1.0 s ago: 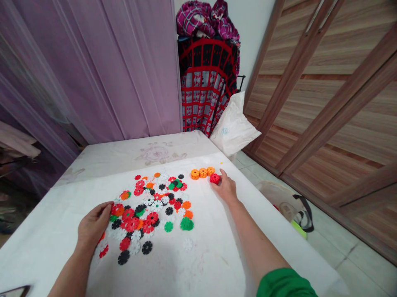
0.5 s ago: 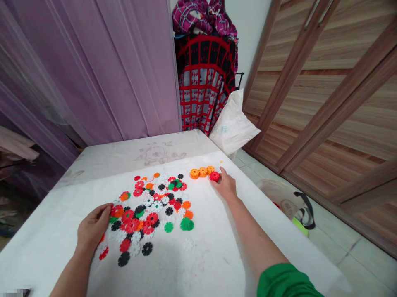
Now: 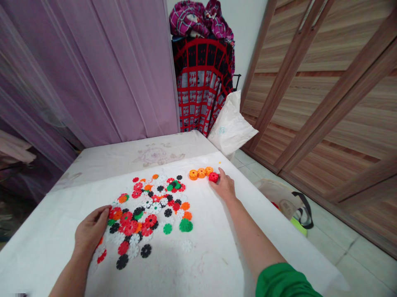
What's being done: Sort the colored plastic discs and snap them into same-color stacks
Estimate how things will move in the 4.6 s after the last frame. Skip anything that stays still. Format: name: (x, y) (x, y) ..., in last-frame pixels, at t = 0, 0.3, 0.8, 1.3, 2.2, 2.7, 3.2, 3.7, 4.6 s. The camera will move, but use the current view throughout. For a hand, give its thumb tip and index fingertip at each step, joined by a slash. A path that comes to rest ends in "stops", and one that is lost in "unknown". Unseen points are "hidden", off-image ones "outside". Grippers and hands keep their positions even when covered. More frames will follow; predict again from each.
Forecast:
red plastic disc: (151, 220) (151, 220) (151, 220) (151, 220) (151, 220) (151, 220) (154, 222) (154, 222) (192, 191)
left hand: (107, 209)/(111, 208) (107, 210)/(111, 208) (107, 209)/(111, 208) (107, 210)/(110, 208) (93, 216)/(101, 208) (96, 215)/(100, 207) (99, 213)/(104, 207) stops
right hand: (211, 181)/(218, 168) (212, 180)/(218, 169) (211, 181)/(218, 169) (214, 181)/(219, 170) (188, 195)/(182, 192) (156, 220)/(156, 219) (151, 227)/(153, 219) (151, 227)/(153, 223) (191, 195)/(192, 184)

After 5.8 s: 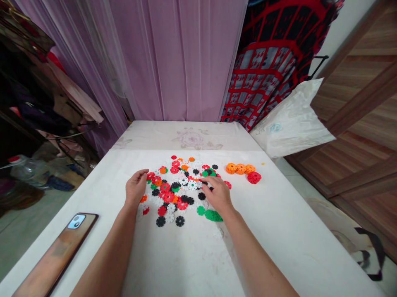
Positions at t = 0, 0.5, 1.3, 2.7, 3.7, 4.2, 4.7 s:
red plastic disc: (165, 188) (166, 189) (183, 178) (227, 184) stops
left hand: (145, 174)/(148, 171) (146, 174)/(148, 171) (145, 174)/(148, 171) (145, 174)/(147, 172) (145, 175)/(147, 172) (152, 176)/(149, 174) (153, 175)/(152, 172)
right hand: (204, 184)/(199, 181) (163, 191)/(164, 191) (181, 182)/(180, 174) (227, 189)/(227, 176) (230, 185)/(230, 178) (231, 186)/(228, 181) (231, 186)/(228, 181)

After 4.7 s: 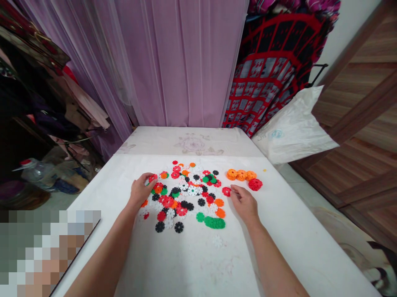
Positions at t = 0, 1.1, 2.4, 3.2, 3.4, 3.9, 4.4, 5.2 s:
red plastic disc: (152, 178) (196, 189) (228, 190) (227, 190) (228, 190) (228, 189) (224, 189) (224, 189)
right hand: (232, 192)/(229, 187) (197, 194)/(195, 185) (229, 195)/(231, 180) (228, 194)/(230, 180) (227, 194)/(230, 181) (226, 194)/(230, 181) (217, 185)/(215, 177) (173, 177)/(175, 172)

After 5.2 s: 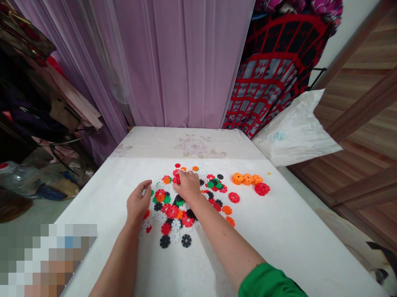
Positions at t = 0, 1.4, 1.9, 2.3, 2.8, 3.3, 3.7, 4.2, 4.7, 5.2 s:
red plastic disc: (177, 180) (234, 196) stops
right hand: (176, 183)/(178, 176) (234, 200)/(237, 185) (234, 200)/(236, 185) (233, 201)/(235, 186) (232, 200)/(235, 186) (233, 201)/(236, 186) (236, 201)/(236, 186) (235, 200)/(236, 186) (238, 197)/(240, 186) (236, 199)/(238, 187)

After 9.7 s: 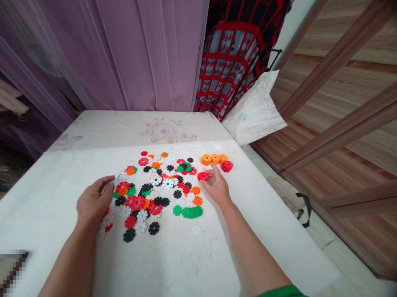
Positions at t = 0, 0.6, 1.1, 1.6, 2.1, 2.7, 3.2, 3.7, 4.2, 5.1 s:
right hand: (202, 180)/(208, 163) (202, 181)/(206, 164) (201, 180)/(205, 164) (199, 181)/(204, 164) (200, 180)/(203, 164) (201, 180)/(204, 164) (200, 180)/(204, 164) (196, 167)/(191, 162) (179, 175)/(171, 176) (157, 208)/(150, 209)

